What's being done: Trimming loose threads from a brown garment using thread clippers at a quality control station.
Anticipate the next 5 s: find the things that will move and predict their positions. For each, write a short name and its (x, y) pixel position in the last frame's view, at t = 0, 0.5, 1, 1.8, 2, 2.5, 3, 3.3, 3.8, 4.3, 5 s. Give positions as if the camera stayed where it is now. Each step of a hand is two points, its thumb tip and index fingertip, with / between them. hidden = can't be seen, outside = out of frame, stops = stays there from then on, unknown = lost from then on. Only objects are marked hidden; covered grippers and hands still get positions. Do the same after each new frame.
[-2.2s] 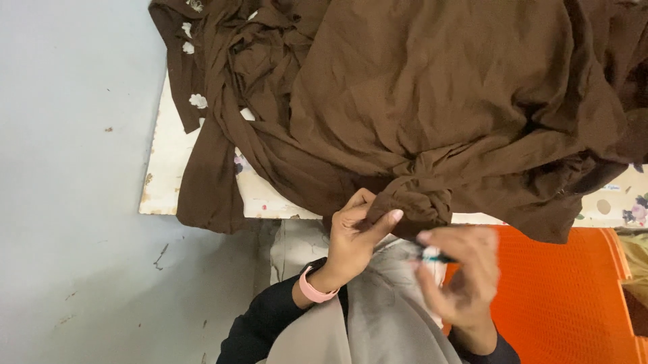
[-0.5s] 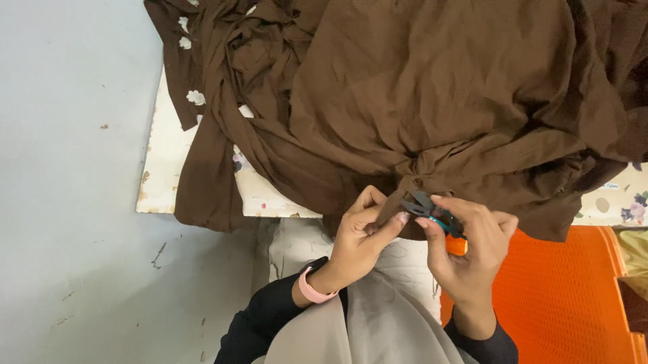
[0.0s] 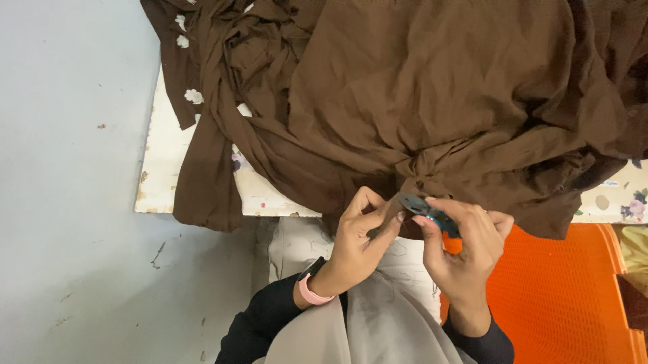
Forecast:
brown embroidered button-up shirt: (443, 101) (441, 102) (447, 102) (451, 104) (449, 106) (450, 109) (439, 108) (437, 115) (431, 116) (444, 113) (442, 116)
black and teal thread clippers: (428, 213) (416, 256) (423, 266) (439, 231) (437, 230) (424, 240) (388, 273) (404, 280) (451, 300) (421, 281) (443, 241)
left hand: (398, 218)/(397, 227) (405, 232)/(407, 219) (398, 208)/(390, 224) (404, 221)/(403, 236) (402, 224)/(410, 232) (402, 223)/(413, 220) (348, 196)/(349, 182) (340, 195)/(341, 183) (375, 227)/(375, 184) (372, 235)/(377, 233) (356, 238)/(352, 246)
right hand: (427, 208)/(429, 212) (430, 239)/(403, 233) (424, 252)/(417, 239) (445, 227)/(447, 225) (441, 225)/(441, 228) (428, 225)/(422, 216) (378, 274)/(390, 285) (382, 254)/(381, 262) (416, 266)/(409, 256) (391, 253)/(401, 242) (413, 225)/(440, 212)

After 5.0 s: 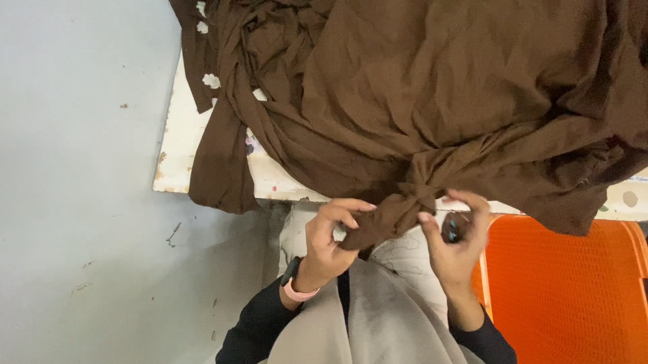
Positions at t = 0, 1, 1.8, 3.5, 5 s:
brown embroidered button-up shirt: (456, 99) (445, 100) (438, 107) (474, 98) (475, 60)
black and teal thread clippers: (453, 230) (444, 264) (397, 305) hidden (465, 169)
left hand: (363, 221)/(358, 228) (360, 225)/(348, 225) (396, 243)/(399, 241) (292, 156)/(303, 155) (456, 124)/(454, 96)
right hand: (422, 212)/(451, 200) (416, 225)/(425, 222) (398, 256)/(394, 264) (590, 222)/(615, 180) (482, 160)/(478, 150)

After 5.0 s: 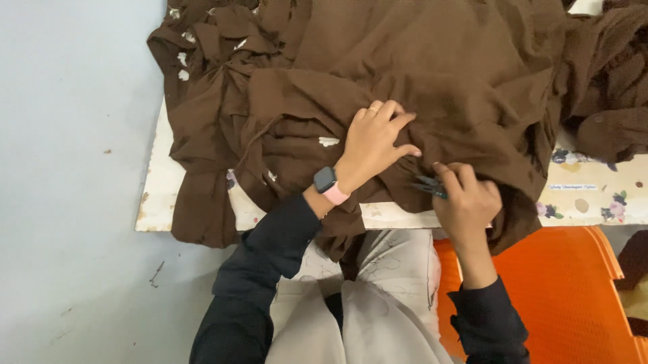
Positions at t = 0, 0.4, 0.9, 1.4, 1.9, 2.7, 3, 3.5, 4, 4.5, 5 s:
brown embroidered button-up shirt: (425, 91) (435, 94) (426, 102) (427, 99) (427, 100) (422, 110) (422, 111) (423, 108) stops
black and teal thread clippers: (430, 186) (433, 194) (530, 236) (482, 227) (422, 217) (415, 217) (429, 220) (430, 216) (423, 213) (431, 215) (437, 218)
left hand: (417, 146)/(411, 122) (343, 65)/(352, 66) (401, 215)/(400, 181) (402, 207)/(390, 190) (404, 211)/(403, 182) (400, 219)/(394, 215) (394, 214)/(390, 203) (380, 200)/(357, 158) (387, 201)/(358, 154) (399, 200)/(357, 147) (401, 203)/(359, 146)
right hand: (445, 177)/(439, 169) (455, 192)/(440, 172) (523, 223)/(535, 223) unknown

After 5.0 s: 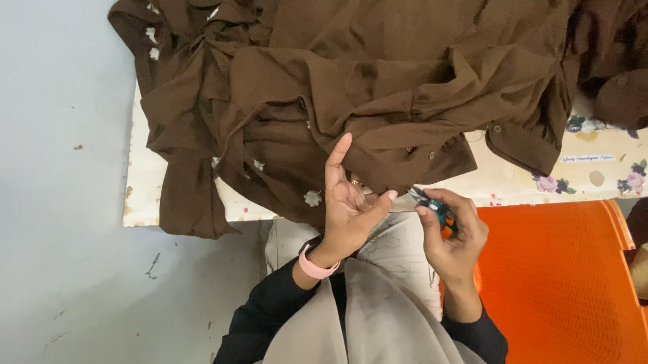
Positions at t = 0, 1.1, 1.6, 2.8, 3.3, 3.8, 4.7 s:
brown embroidered button-up shirt: (417, 81) (416, 82) (414, 81) (333, 6) (371, 34) (395, 92) (355, 96)
black and teal thread clippers: (434, 207) (429, 203) (425, 201) outside hidden hidden (348, 164)
left hand: (394, 195)/(346, 132) (386, 198)/(345, 145) (386, 197)/(345, 144) (308, 122)/outside (242, 69)/outside (281, 167)/(269, 128) (252, 186)/(248, 170)
right hand: (418, 203)/(425, 195) (413, 200)/(426, 191) (413, 200)/(427, 189) outside unknown

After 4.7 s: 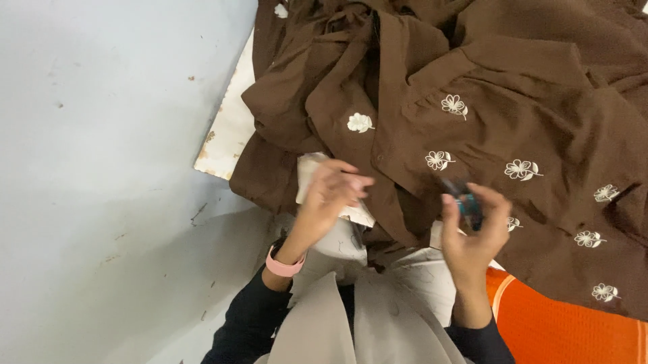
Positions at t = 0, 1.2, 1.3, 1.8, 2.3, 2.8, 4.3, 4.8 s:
brown embroidered button-up shirt: (506, 142) (540, 162) (540, 161) (540, 160) (539, 161) (532, 161) (532, 158) (535, 154)
black and teal thread clippers: (464, 202) (455, 221) (454, 217) (456, 218) (454, 219) (475, 222) (463, 219) (514, 239)
left hand: (361, 186)/(357, 168) (425, 207)/(422, 186) (426, 207)/(424, 186) (428, 209)/(426, 187) (427, 208)/(427, 186) (391, 167)/(390, 146) (393, 129)/(390, 104) (398, 60)/(394, 28)
right hand: (447, 197)/(471, 188) (452, 220)/(462, 215) (454, 218)/(461, 212) (454, 220)/(463, 213) (453, 220)/(459, 216) (470, 221)/(481, 218) (472, 221)/(475, 219) (509, 230)/(520, 228)

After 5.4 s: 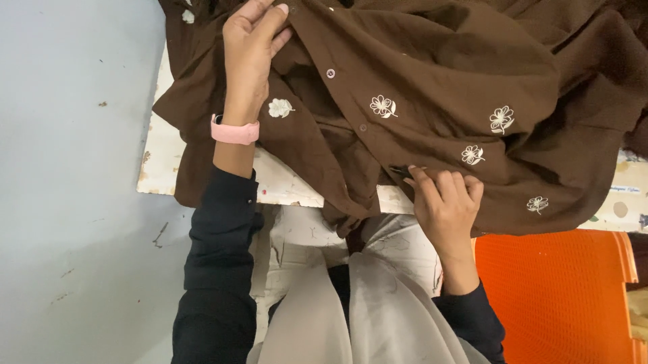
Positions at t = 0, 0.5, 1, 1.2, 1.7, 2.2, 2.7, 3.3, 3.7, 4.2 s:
brown embroidered button-up shirt: (440, 96) (437, 91) (435, 89) (434, 91) (433, 89) (450, 85) (439, 92) (423, 106) stops
black and teal thread clippers: (405, 173) (419, 175) (420, 188) (425, 187) (441, 215) (461, 221) (455, 216) (396, 224) (409, 210) (370, 232)
left hand: (284, 8)/outside outside outside (231, 11)/(219, 0) (242, 80)/(228, 70) (208, 31)/(180, 17) (349, 145)/(343, 128) (373, 225)/(370, 218) (357, 223)/(360, 224) (356, 227)/(356, 231)
right hand: (419, 171)/(413, 169) (432, 172)/(430, 173) (425, 192)/(430, 188) (432, 191)/(437, 187) (442, 219)/(447, 212) (453, 219)/(468, 214) (439, 214)/(453, 205) (398, 229)/(406, 219) (401, 212)/(411, 204) (381, 238)/(382, 232)

